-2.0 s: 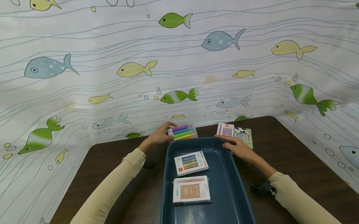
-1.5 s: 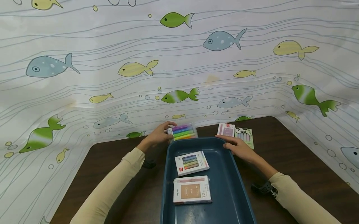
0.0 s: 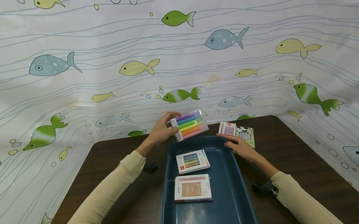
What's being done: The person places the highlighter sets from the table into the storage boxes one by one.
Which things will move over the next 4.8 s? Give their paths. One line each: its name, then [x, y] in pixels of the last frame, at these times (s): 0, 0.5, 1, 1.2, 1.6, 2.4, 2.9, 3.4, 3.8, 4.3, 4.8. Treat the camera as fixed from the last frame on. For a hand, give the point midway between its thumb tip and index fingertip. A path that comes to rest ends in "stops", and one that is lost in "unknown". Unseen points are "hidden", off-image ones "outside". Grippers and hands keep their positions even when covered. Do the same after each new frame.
clear pack of rainbow highlighters: [190, 125] [197, 143] [196, 158] [195, 159] stops
left hand: [177, 122] [185, 139] [185, 152] [183, 152] [181, 148] [177, 142] [169, 138] [171, 142] stops
right hand: [219, 139] [220, 139] [220, 139] [220, 139] [219, 139] [219, 139] [219, 139] [219, 138] [220, 138] [220, 138] [233, 126]

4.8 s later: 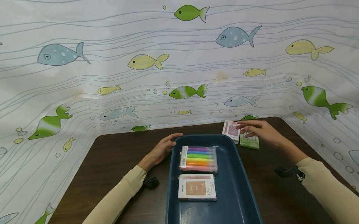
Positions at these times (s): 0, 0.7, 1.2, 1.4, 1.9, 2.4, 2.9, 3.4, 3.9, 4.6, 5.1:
green cow-print highlighter box: [250, 139] [250, 139] [250, 138] [250, 138] [251, 140] [252, 133] [239, 136] [230, 145] [225, 163] [227, 190] [228, 202]
right hand: [240, 126] [250, 132] [250, 138] [250, 138] [255, 135] [257, 127] [243, 128] [232, 136] [228, 151] [233, 174] [234, 186]

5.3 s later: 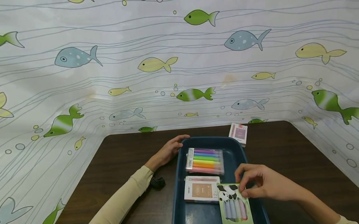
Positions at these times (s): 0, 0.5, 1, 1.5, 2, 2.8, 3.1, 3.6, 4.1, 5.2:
right hand: [241, 194] [241, 179] [240, 166] [241, 158] [244, 151] [243, 140] [242, 139] [240, 135] [240, 132] [244, 131]

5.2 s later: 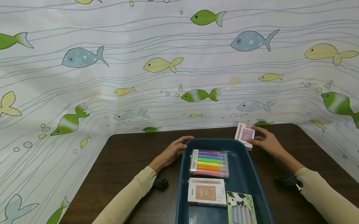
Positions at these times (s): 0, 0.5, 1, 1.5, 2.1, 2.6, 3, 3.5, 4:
white and purple highlighter box: [245, 136] [248, 135] [252, 127] [249, 128] [240, 138] [232, 156] [229, 171] [220, 198] [215, 217]
right hand: [250, 134] [254, 132] [259, 125] [256, 125] [245, 133] [235, 148] [227, 161] [216, 187] [210, 209]

